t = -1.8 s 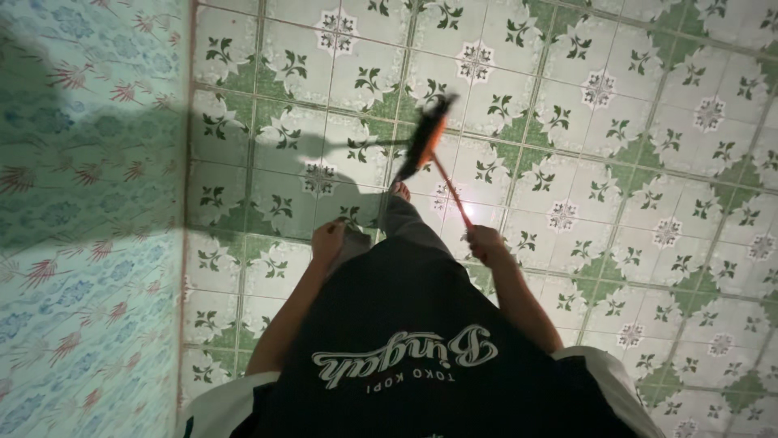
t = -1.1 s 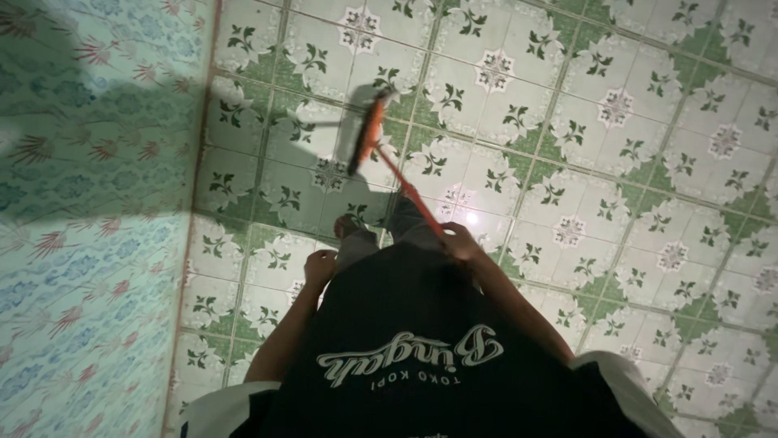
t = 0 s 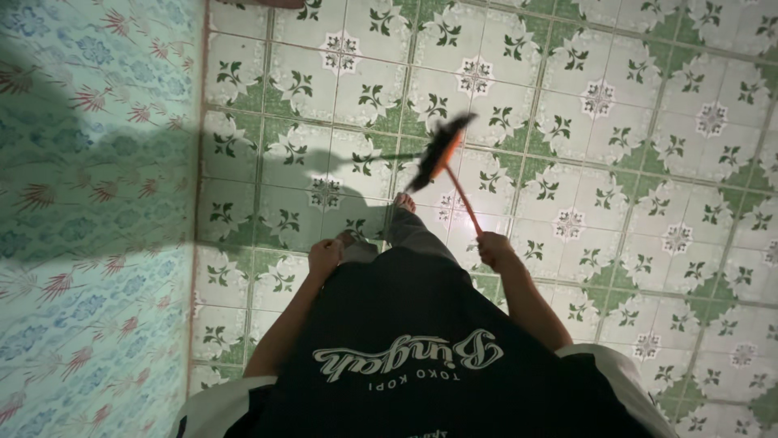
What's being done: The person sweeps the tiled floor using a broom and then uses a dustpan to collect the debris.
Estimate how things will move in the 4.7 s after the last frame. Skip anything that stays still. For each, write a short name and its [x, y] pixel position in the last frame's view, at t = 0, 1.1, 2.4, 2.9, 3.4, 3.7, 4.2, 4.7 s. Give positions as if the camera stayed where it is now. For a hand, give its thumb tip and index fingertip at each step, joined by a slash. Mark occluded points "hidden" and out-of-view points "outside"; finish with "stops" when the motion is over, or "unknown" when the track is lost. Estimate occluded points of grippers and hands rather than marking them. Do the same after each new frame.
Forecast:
orange broom with black bristles: [450, 173] [359, 155] [356, 158] [369, 157] [447, 175] [448, 171] [337, 152] [370, 157]
left hand: [340, 240]/[342, 246] [338, 245]/[338, 249] [336, 254]/[338, 258] [336, 252]/[335, 254] [340, 240]/[335, 243] [337, 243]/[334, 245] [333, 247]/[332, 252] [328, 254]/[327, 257]
right hand: [474, 234]/[474, 240] [405, 217]/[404, 214] [410, 227]/[406, 223] [411, 222]/[409, 218] [466, 240]/[465, 244] [474, 252]/[473, 247] [391, 218]/[391, 212] [411, 222]/[411, 223]

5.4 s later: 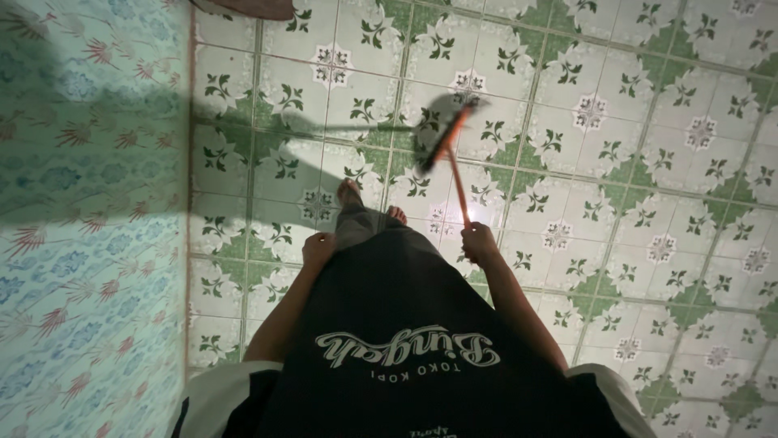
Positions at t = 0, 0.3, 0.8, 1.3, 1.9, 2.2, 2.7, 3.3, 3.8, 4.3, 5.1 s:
orange broom with black bristles: [452, 158] [370, 152] [361, 153] [430, 161] [426, 163] [338, 155] [393, 150] [491, 175] [364, 154] [392, 160] [471, 163]
right hand: [463, 232]/[462, 232] [421, 227]/[419, 221] [397, 217]/[398, 217] [461, 247]/[462, 245] [454, 243]/[457, 239] [395, 223]/[393, 221] [427, 217]/[424, 216] [487, 232]/[487, 231] [414, 223]/[410, 217] [429, 224]/[425, 224] [478, 233]/[479, 231]

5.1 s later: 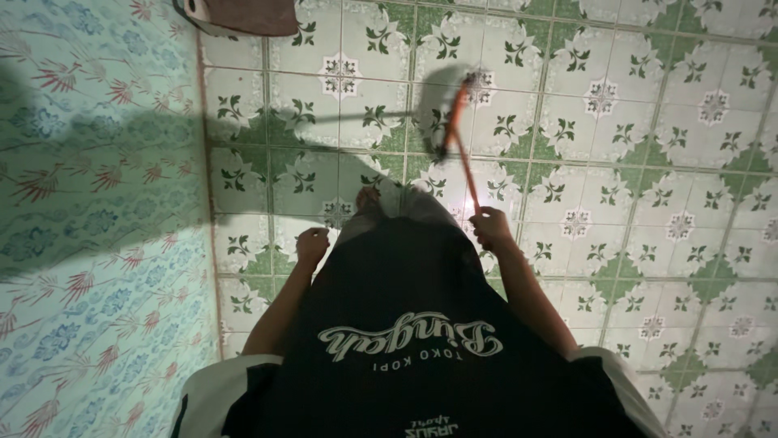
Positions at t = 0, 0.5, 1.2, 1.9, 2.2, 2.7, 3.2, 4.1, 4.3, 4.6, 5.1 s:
orange broom with black bristles: [461, 146] [327, 139] [401, 155] [421, 162] [340, 160] [373, 158] [463, 165] [322, 154] [351, 151] [395, 148] [470, 163]
left hand: [329, 227]/[328, 229] [321, 233]/[324, 235] [335, 231]/[337, 234] [327, 253]/[328, 257] [330, 248]/[330, 251] [324, 256]/[324, 260] [333, 240]/[334, 245] [324, 246]/[325, 250] [321, 250]/[322, 253] [319, 253]/[320, 255] [328, 249]/[330, 253]
right hand: [471, 218]/[472, 215] [383, 197]/[380, 193] [434, 225]/[433, 220] [455, 238]/[454, 229] [399, 213]/[396, 208] [416, 216]/[415, 217] [479, 234]/[477, 236] [380, 208]/[380, 210] [385, 202]/[388, 207] [424, 204]/[424, 209] [471, 223]/[472, 224]

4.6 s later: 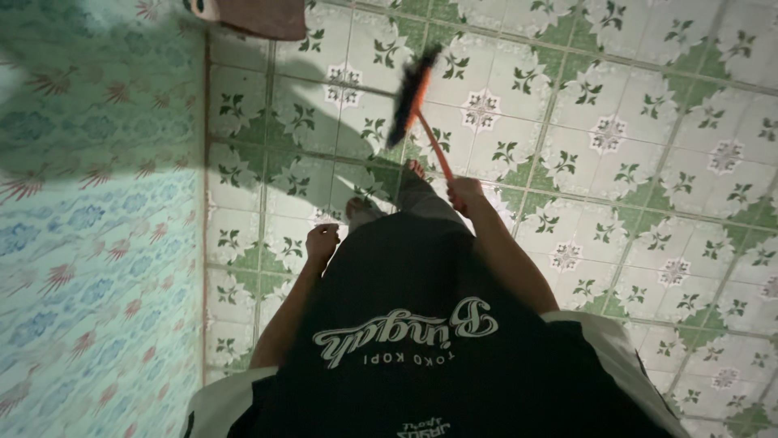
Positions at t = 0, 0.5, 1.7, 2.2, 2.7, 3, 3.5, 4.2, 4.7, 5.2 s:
orange broom with black bristles: [422, 120] [500, 141] [402, 109] [486, 120] [366, 94] [350, 89] [419, 103] [428, 102] [347, 103] [410, 101]
left hand: [337, 223]/[337, 226] [346, 220]/[347, 225] [343, 198]/[339, 202] [358, 179]/[353, 183] [348, 185]/[346, 190] [331, 207]/[331, 212] [351, 176]/[347, 177] [332, 203]/[329, 205] [335, 191]/[334, 195] [339, 189]/[337, 192]
right hand: [447, 181]/[446, 186] [495, 204]/[496, 205] [430, 175]/[429, 176] [481, 191]/[483, 185] [428, 182]/[425, 171] [394, 155]/[392, 151] [452, 174]/[449, 175] [463, 200]/[463, 188] [391, 168]/[393, 163] [446, 176]/[448, 171]

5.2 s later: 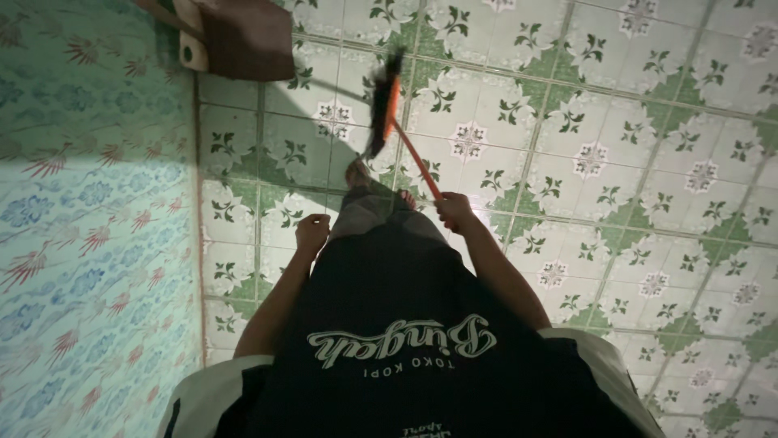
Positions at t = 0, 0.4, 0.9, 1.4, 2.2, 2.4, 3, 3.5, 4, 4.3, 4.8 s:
orange broom with black bristles: [399, 129] [474, 141] [411, 129] [349, 124] [476, 151] [490, 141] [346, 102] [381, 118] [476, 131] [491, 131] [346, 116]
left hand: [329, 215]/[328, 218] [343, 199]/[340, 202] [332, 224]/[328, 226] [334, 216]/[332, 218] [339, 197]/[336, 197] [334, 204]/[331, 207] [323, 213]/[323, 215] [346, 213]/[342, 213] [351, 215]/[345, 216] [336, 235]/[335, 237] [339, 220]/[341, 225]
right hand: [435, 201]/[437, 196] [481, 203]/[479, 204] [442, 218]/[445, 206] [391, 191]/[391, 182] [483, 208]/[483, 209] [485, 206]/[487, 206] [399, 177]/[398, 174] [423, 187]/[421, 185] [489, 203]/[488, 202] [497, 214]/[499, 206] [406, 191]/[405, 191]

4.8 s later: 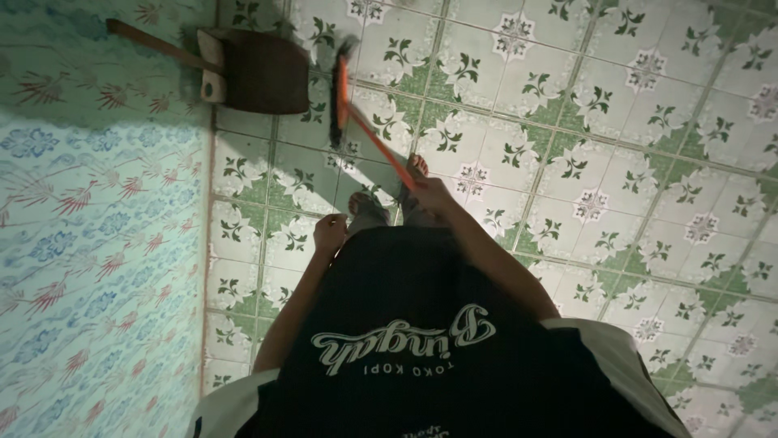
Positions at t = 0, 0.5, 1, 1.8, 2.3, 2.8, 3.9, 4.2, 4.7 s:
orange broom with black bristles: [355, 114] [392, 116] [475, 136] [364, 114] [396, 116] [478, 136] [356, 98] [366, 95] [448, 136]
left hand: [344, 216]/[345, 221] [339, 228]/[338, 232] [352, 206]/[353, 210] [344, 216]/[343, 219] [345, 225]/[344, 227] [355, 201]/[355, 207] [331, 221]/[332, 223] [318, 229]/[320, 232] [341, 195]/[338, 197]
right hand: [411, 190]/[409, 190] [430, 184]/[429, 185] [498, 202]/[498, 208] [414, 187]/[414, 181] [434, 185]/[434, 185] [496, 200]/[497, 208] [393, 161]/[389, 157] [400, 158]/[402, 167] [478, 203]/[475, 206]

